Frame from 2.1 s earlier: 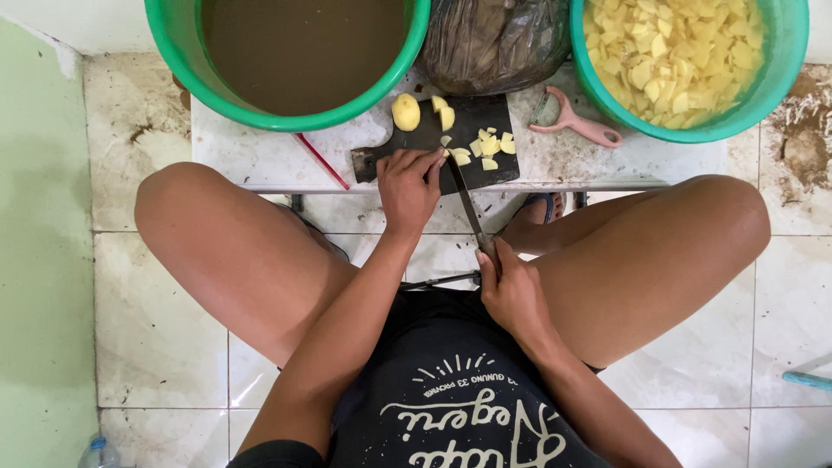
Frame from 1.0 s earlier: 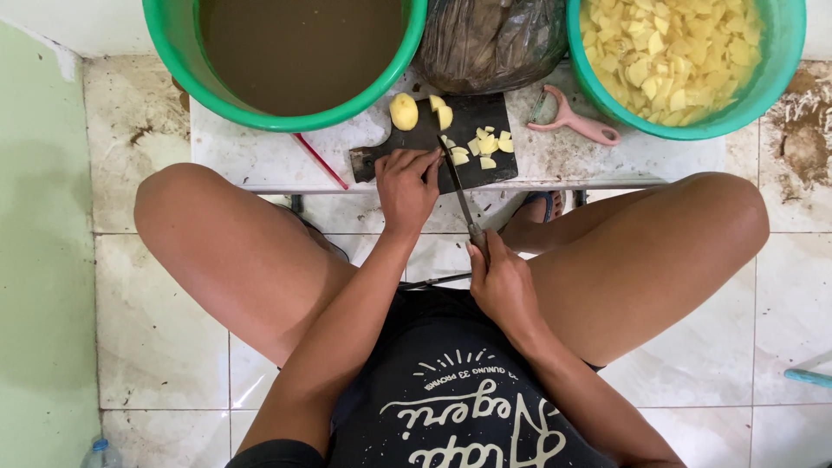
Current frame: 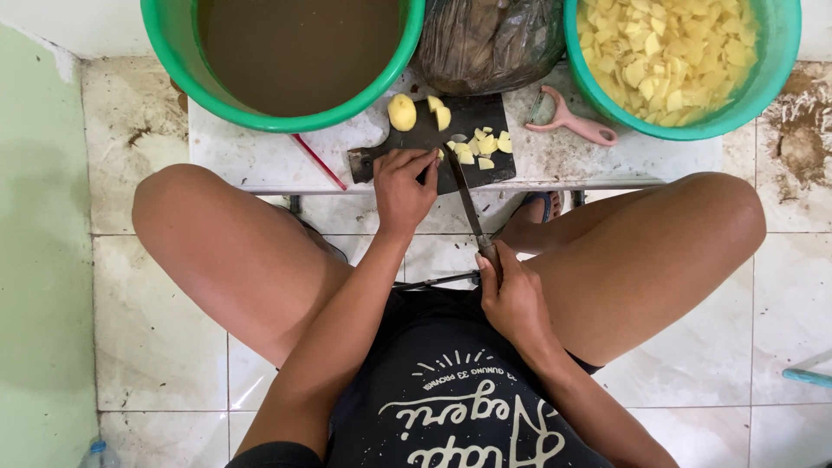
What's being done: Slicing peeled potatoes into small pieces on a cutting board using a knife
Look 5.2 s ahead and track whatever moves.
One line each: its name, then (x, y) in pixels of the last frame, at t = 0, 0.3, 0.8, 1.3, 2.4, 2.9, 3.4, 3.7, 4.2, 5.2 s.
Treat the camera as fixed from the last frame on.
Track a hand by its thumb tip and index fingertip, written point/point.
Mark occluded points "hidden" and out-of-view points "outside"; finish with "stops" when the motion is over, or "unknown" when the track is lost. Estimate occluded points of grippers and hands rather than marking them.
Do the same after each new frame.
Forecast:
kitchen knife: (473, 217) (468, 217) (462, 212) (477, 216) (480, 207) (504, 205) (472, 211) (469, 213) (468, 212) (469, 220)
right hand: (476, 257)/(489, 243) (473, 259)/(486, 244) (465, 250)/(479, 236) (479, 258)/(492, 244) (482, 245)/(497, 232) (502, 243)/(515, 224) (481, 256)/(488, 238) (478, 256)/(485, 241) stops

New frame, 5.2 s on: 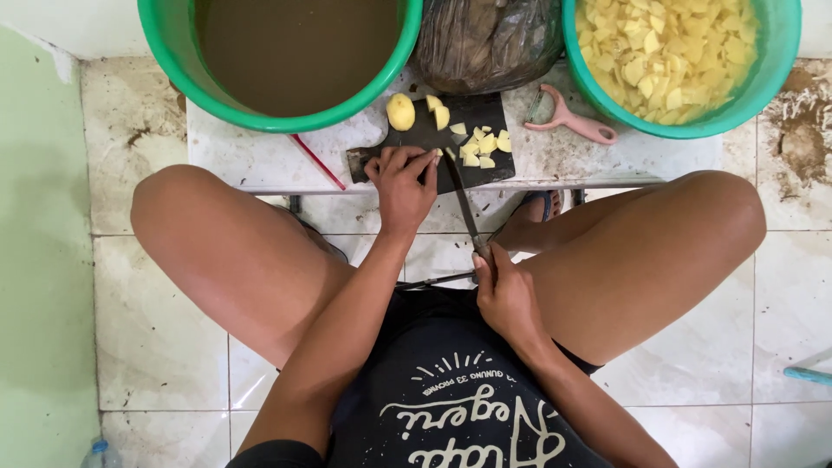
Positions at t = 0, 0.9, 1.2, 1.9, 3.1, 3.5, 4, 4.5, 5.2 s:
kitchen knife: (469, 218) (461, 209) (468, 219) (464, 215) (468, 217) (470, 227) (487, 218) (480, 216) (467, 218)
right hand: (474, 258)/(485, 245) (465, 248)/(474, 236) (472, 260)/(482, 245) (470, 259)/(481, 243) (474, 260)/(484, 244) (475, 278)/(484, 260) (489, 263)/(498, 246) (484, 260)/(494, 245) (473, 261)/(483, 244)

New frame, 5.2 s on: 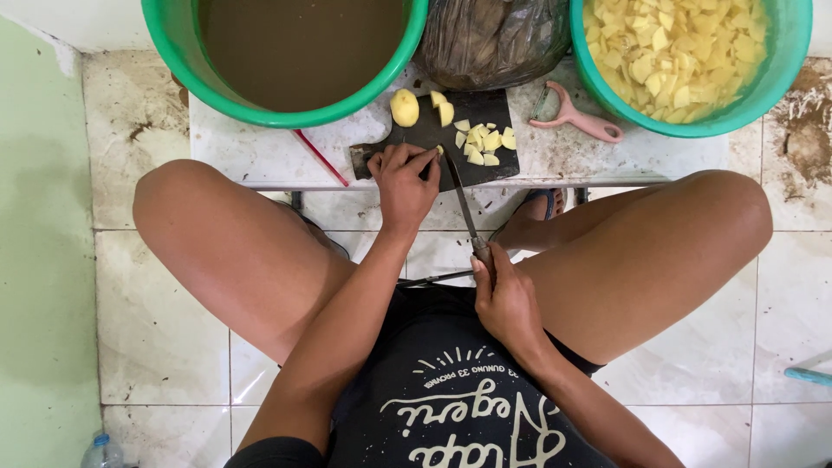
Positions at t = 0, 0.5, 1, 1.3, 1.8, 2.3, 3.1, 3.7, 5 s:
kitchen knife: (468, 217) (466, 217) (462, 213) (459, 209) (467, 220) (459, 211) (450, 217) (517, 206) (523, 206)
left hand: (434, 154)/(436, 153) (434, 154)/(436, 152) (432, 156)/(433, 154) (430, 157)/(430, 156) (431, 156)/(432, 157) (430, 157)/(431, 157) (396, 155)/(405, 131) (489, 186)/(494, 171) (446, 140)/(443, 109)
right hand: (473, 261)/(484, 244) (472, 262)/(482, 245) (467, 258)/(478, 241) (462, 249)/(476, 235) (472, 264)/(485, 247) (465, 254)/(476, 239) (459, 258)/(468, 241) (526, 249)/(539, 221) (543, 258)/(553, 225)

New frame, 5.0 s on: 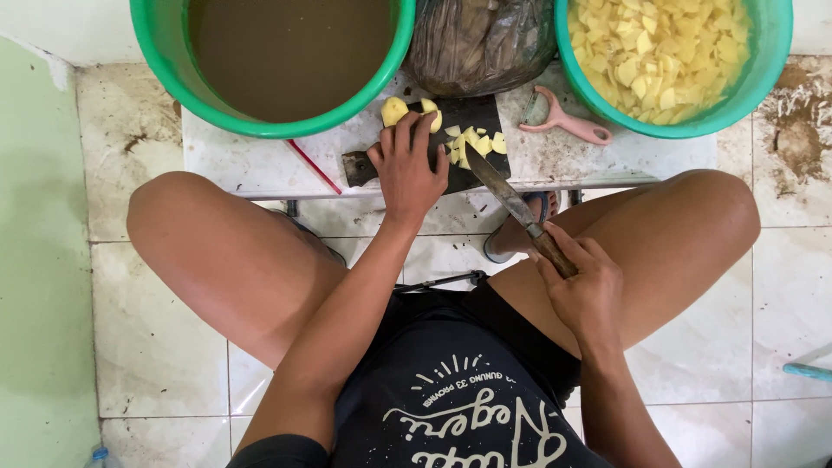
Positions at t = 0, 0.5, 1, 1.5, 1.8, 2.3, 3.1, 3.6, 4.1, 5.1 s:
kitchen knife: (516, 208) (508, 210) (504, 211) (501, 210) (480, 214) (474, 216) (468, 216) (468, 216) (466, 217) (469, 226)
peeled potato wedge: (435, 121) (430, 131) (431, 149) (429, 155) (427, 155) (433, 158) stops
left hand: (439, 145)/(434, 114) (433, 147)/(427, 126) (428, 158)/(425, 157) (434, 161)/(428, 143) (434, 166)/(428, 146) (432, 160)/(434, 154) stops
right hand: (537, 259)/(546, 226) (526, 256)/(538, 228) (521, 255)/(531, 227) (510, 247)/(522, 224) (488, 250)/(497, 228) (486, 254)/(494, 236) (477, 263)/(485, 241) (477, 265)/(485, 241) (473, 265)/(482, 243) (472, 269)/(480, 249)

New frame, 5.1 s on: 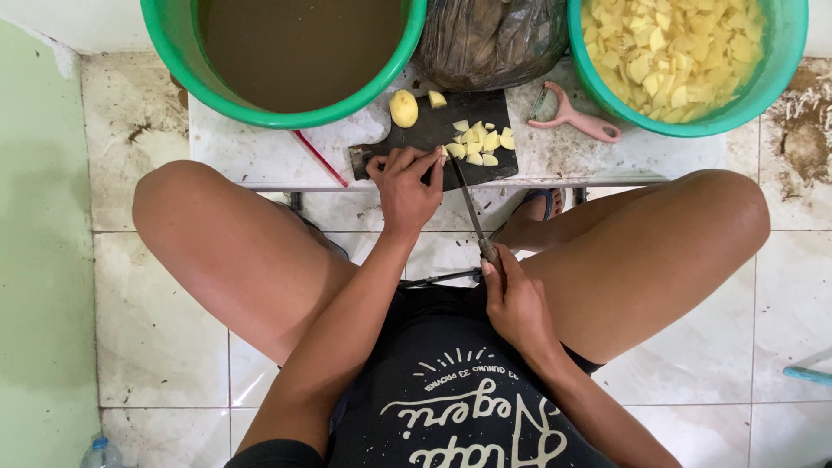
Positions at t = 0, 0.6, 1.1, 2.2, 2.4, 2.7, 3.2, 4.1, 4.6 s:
kitchen knife: (476, 221) (471, 219) (462, 203) (469, 216) (464, 208) (469, 215) stops
right hand: (479, 264)/(486, 245) (477, 264)/(483, 242) (467, 245)/(475, 226) (476, 260)/(483, 240) (470, 250)/(477, 233) (477, 255)/(484, 237) (482, 263)/(487, 242) stops

